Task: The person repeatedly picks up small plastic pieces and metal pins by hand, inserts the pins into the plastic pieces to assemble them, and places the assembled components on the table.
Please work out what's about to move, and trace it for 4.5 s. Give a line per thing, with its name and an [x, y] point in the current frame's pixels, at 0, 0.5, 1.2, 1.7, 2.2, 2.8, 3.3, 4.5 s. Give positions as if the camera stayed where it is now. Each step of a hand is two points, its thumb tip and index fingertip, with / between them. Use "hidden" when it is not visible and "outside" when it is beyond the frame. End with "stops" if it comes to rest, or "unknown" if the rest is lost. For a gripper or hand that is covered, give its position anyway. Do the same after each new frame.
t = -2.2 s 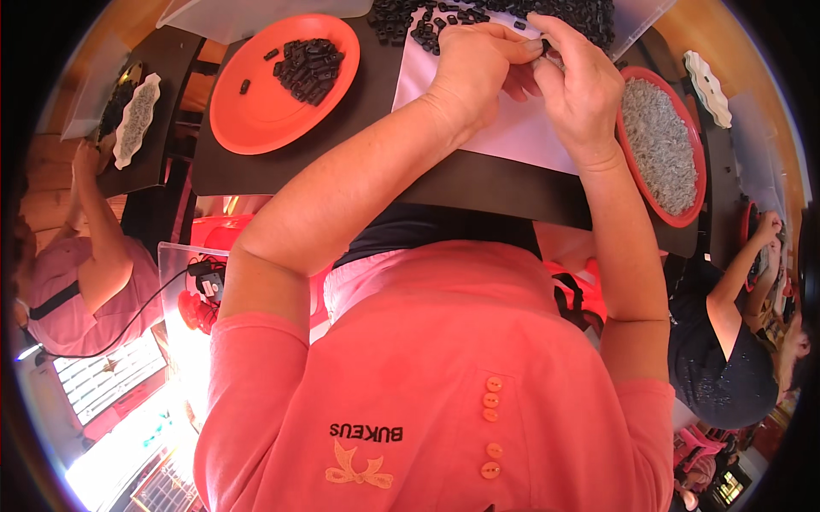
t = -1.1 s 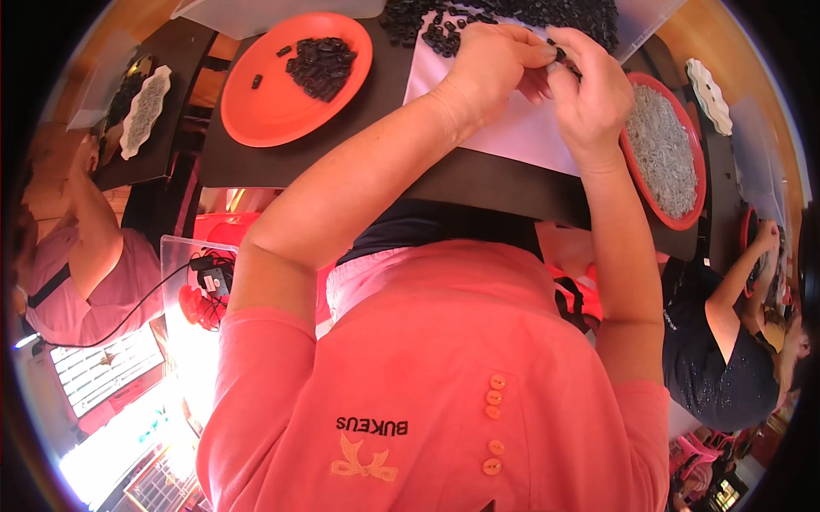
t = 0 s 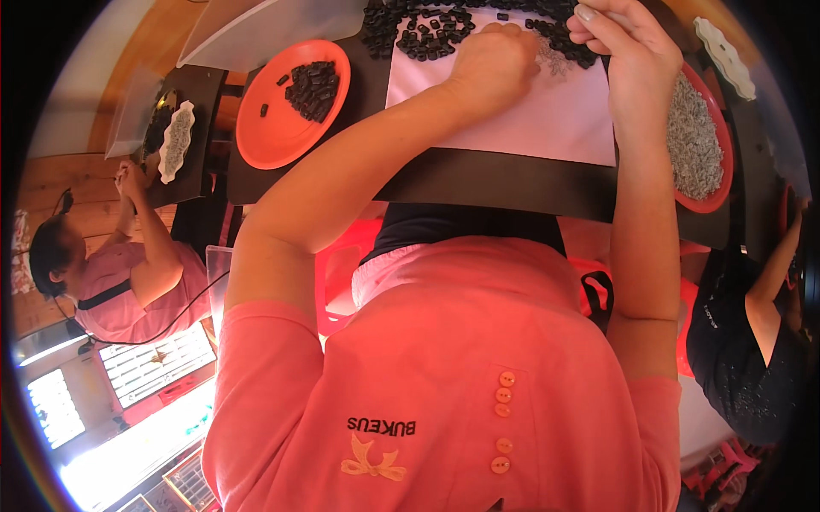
left hand: [531, 68]/[522, 59] [517, 75]/[506, 60] [521, 74]/[517, 64] [510, 52]/[503, 46] [541, 69]/[529, 53] [554, 17]/[550, 31] [502, 6]/[490, 9] [491, 33]/[495, 22]
right hand: [584, 8]/[585, 3] [571, 21]/[569, 16] [569, 22]/[565, 14] [568, 25]/[560, 13] [590, 16]/[586, 7] [574, 27]/[563, 15] [593, 23]/[585, 15] [586, 32]/[580, 27]

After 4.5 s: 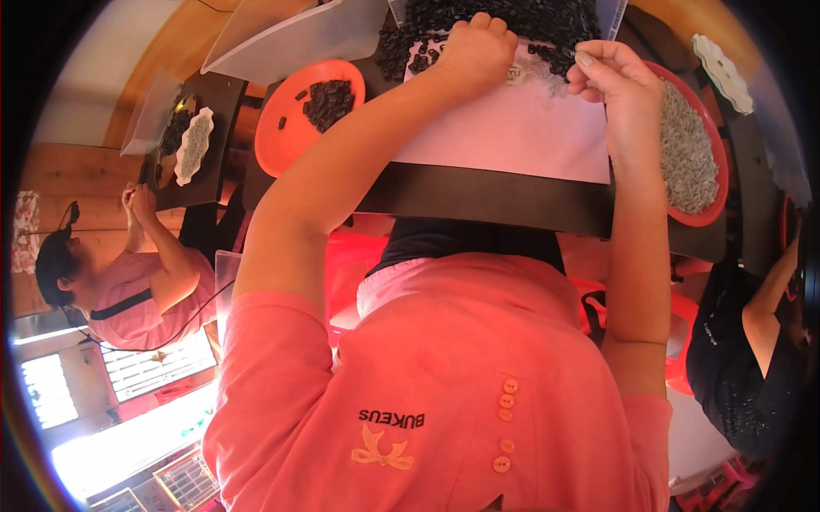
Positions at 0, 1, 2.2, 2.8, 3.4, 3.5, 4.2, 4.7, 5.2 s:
small black plastic piece: hidden hidden hidden hidden [456, 14] [457, 14] [462, 17] [484, 23] [507, 31]
left hand: [496, 56]/[500, 46] [526, 73]/[528, 73] outside/[428, 1] [429, 2]/[438, 13] [443, 12]/[463, 21] [444, 12]/[462, 21] [452, 16]/[467, 27] [465, 21]/[479, 32] [496, 34]/[502, 41]
right hand: [582, 55]/[577, 50] [537, 70]/[531, 59] [497, 41]/[489, 30] [475, 68]/[472, 58] [453, 73]/[443, 69] [450, 73]/[439, 70] [457, 88]/[455, 81] [476, 68]/[470, 51] [512, 25]/[506, 16]

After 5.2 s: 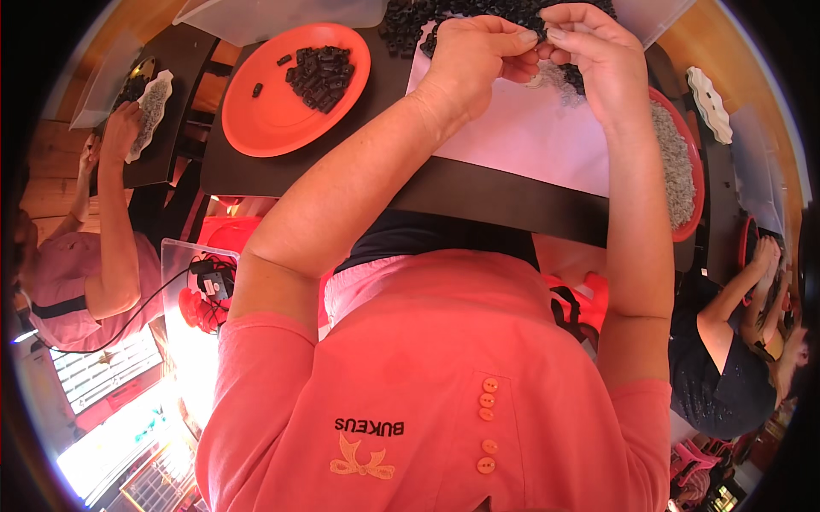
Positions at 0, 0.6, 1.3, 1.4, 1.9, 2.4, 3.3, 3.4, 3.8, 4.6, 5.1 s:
small black plastic piece: [542, 35] [542, 36] [539, 43] [537, 43] [540, 43] [546, 46] [541, 52] [541, 53] [530, 44] hidden hidden
left hand: [529, 34]/[531, 42] [525, 36]/[534, 47] [524, 40]/[525, 53] [523, 39]/[523, 54] [527, 43]/[527, 54] [531, 46]/[529, 54] [532, 55]/[523, 59] [536, 59]/[525, 64] [520, 43]/[515, 51] [451, 23]/[452, 32] [497, 58]/[493, 52]
right hand: [551, 31]/[548, 21] [549, 33]/[548, 22] [550, 44]/[541, 32] [547, 47]/[537, 34] [553, 47]/[546, 35] [559, 48]/[554, 31] [550, 50]/[539, 31] [551, 50]/[543, 30] [537, 58]/[525, 32] [547, 29]/[547, 5] [632, 49]/[631, 38]

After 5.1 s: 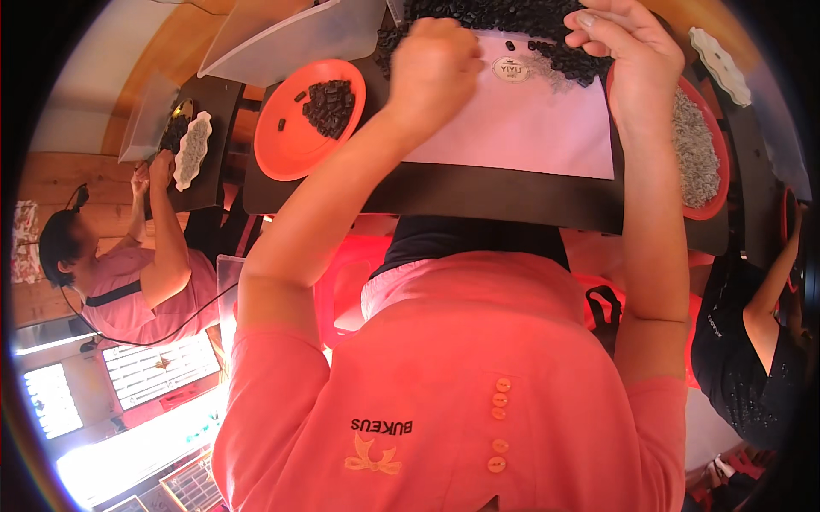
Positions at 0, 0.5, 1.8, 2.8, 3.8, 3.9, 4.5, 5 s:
small black plastic piece: hidden hidden hidden hidden hidden hidden [495, 20] [434, 17]
left hand: [477, 61]/[472, 56] [529, 38]/[525, 47] [666, 32]/[656, 43] [647, 31]/outside [520, 52]/[523, 52] [513, 52]/[516, 52] [483, 22]/[494, 33] [416, 15]/[430, 22]
right hand: [588, 13]/[585, 2] [539, 33]/[532, 25] [546, 28]/[546, 26] [587, 3]/outside [538, 44]/[532, 41] [530, 46]/[524, 45] [498, 32]/[489, 13] [489, 43]/[482, 36]

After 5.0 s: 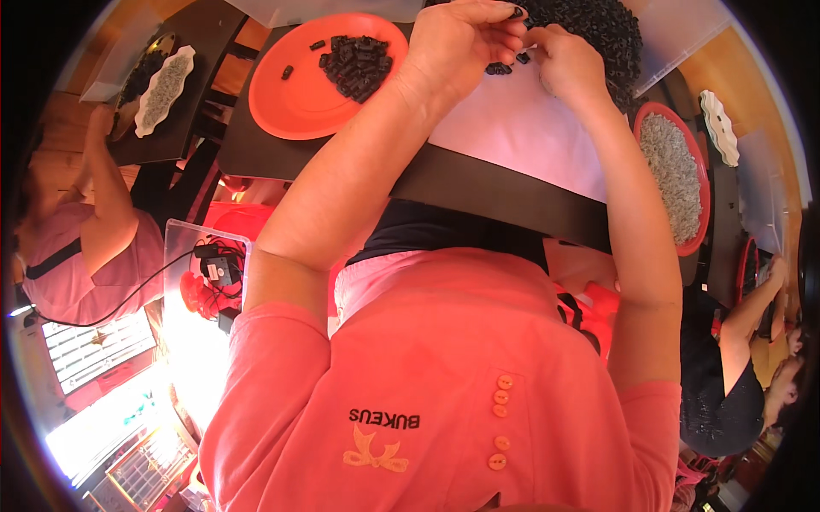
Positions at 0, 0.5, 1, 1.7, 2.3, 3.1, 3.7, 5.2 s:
small black plastic piece: [518, 13] [528, 25] [529, 9] [563, 40] [571, 39] [583, 54] [581, 58] [577, 72]
left hand: [499, 3]/[511, 16] [517, 19]/[526, 35] [515, 1]/[528, 15] [551, 32]/[556, 44] [559, 33]/[560, 44] [578, 56]/[576, 65] [577, 59]/[573, 68] [573, 76]/[568, 85]
right hand: [534, 51]/[528, 42] [544, 62]/[536, 53] [509, 70]/[508, 59] [591, 42]/[586, 25] [587, 41]/[582, 28] [598, 51]/[591, 31] [593, 56]/[582, 34] [583, 65]/[577, 43]

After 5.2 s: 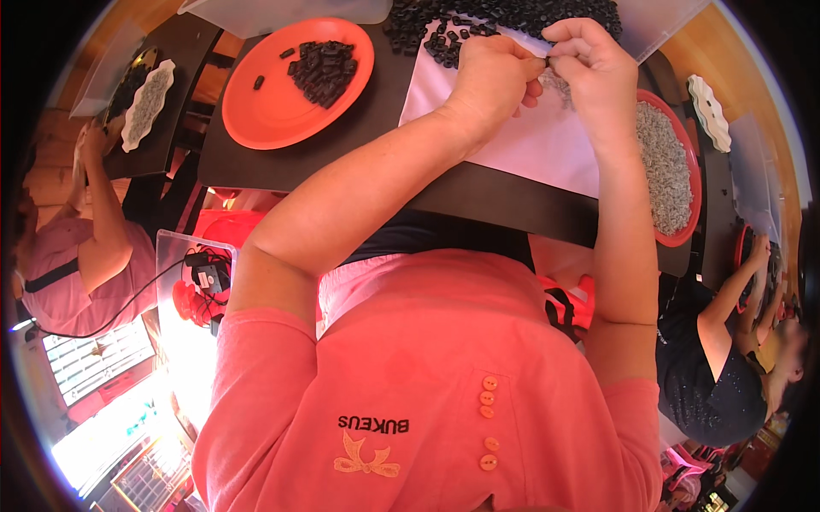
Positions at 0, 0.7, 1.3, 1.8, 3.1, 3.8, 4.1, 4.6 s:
left hand: [544, 65]/[540, 74] [541, 56]/[539, 65] [535, 65]/[538, 73] [534, 57]/[535, 63] [536, 68]/[541, 71] [372, 21]/[372, 20] [449, 45]/[445, 38] [523, 96]/[527, 88]
right hand: [555, 53]/[548, 31] [564, 54]/[554, 29] [556, 63]/[534, 41] [545, 71]/[530, 48] [549, 73]/[541, 64] [594, 53]/[605, 35] [634, 57]/[640, 48] [659, 122]/[671, 121]

